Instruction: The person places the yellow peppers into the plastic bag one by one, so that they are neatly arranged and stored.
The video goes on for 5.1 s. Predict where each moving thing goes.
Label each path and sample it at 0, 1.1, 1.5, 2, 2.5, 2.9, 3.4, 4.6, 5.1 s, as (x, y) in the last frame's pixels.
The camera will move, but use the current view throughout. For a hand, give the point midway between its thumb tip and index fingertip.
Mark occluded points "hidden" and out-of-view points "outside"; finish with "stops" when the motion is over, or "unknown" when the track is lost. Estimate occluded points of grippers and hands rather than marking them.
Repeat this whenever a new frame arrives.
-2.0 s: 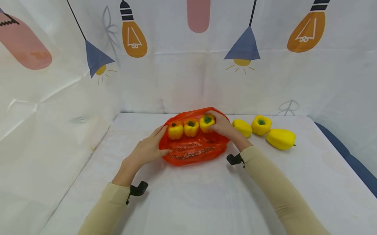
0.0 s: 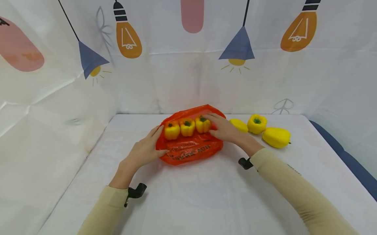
yellow bell pepper: (239, 126) (239, 126) (235, 128) (235, 128) (234, 129) (234, 131) (235, 135) (239, 124) (233, 114)
right hand: (206, 124) (226, 121) (234, 121) (235, 126) (234, 126) (234, 130) (234, 132) (241, 122) (235, 111)

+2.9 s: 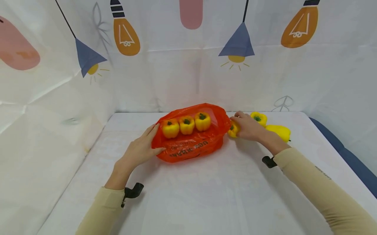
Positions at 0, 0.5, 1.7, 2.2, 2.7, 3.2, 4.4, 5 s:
yellow bell pepper: (234, 129) (235, 131) (239, 120) (233, 110) (217, 113) (205, 120) (183, 137) (173, 141)
right hand: (234, 128) (234, 130) (241, 120) (234, 109) (217, 112) (203, 119) (181, 136) (172, 141)

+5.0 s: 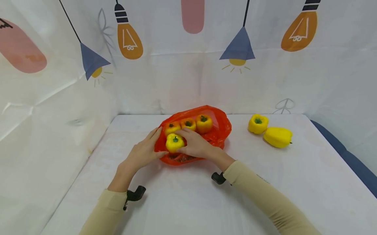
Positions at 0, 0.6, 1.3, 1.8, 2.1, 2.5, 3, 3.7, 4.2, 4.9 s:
right hand: (174, 143) (174, 142) (186, 146) (200, 140) (210, 137) (222, 130) (234, 123) (247, 119) (254, 120) (252, 124)

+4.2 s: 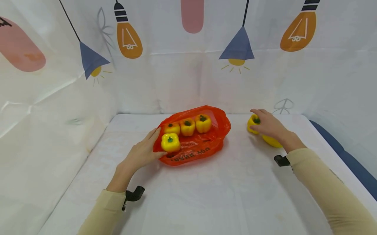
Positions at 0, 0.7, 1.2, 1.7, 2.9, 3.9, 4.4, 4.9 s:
yellow bell pepper: (254, 124) (251, 126) (247, 124) (239, 118) (212, 122) (191, 136) (187, 140) (187, 140)
right hand: (253, 119) (251, 124) (247, 122) (238, 117) (210, 122) (188, 136) (185, 141) (186, 142)

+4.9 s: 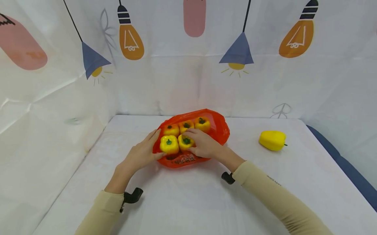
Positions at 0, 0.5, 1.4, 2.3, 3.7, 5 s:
long yellow bell pepper: (273, 140) (273, 140) (273, 140) (271, 140) (270, 137) (247, 133)
right hand: (184, 144) (188, 140) (228, 127) (269, 134) (275, 136) (247, 132)

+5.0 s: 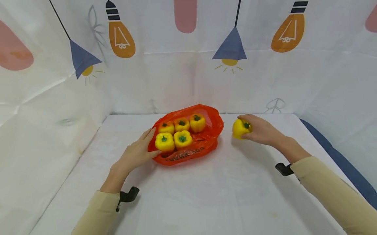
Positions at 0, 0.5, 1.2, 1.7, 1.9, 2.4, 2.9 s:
long yellow bell pepper: (242, 129) (230, 119) (211, 117) (201, 127) (199, 131) stops
right hand: (242, 128) (228, 119) (209, 116) (200, 126) (199, 130) stops

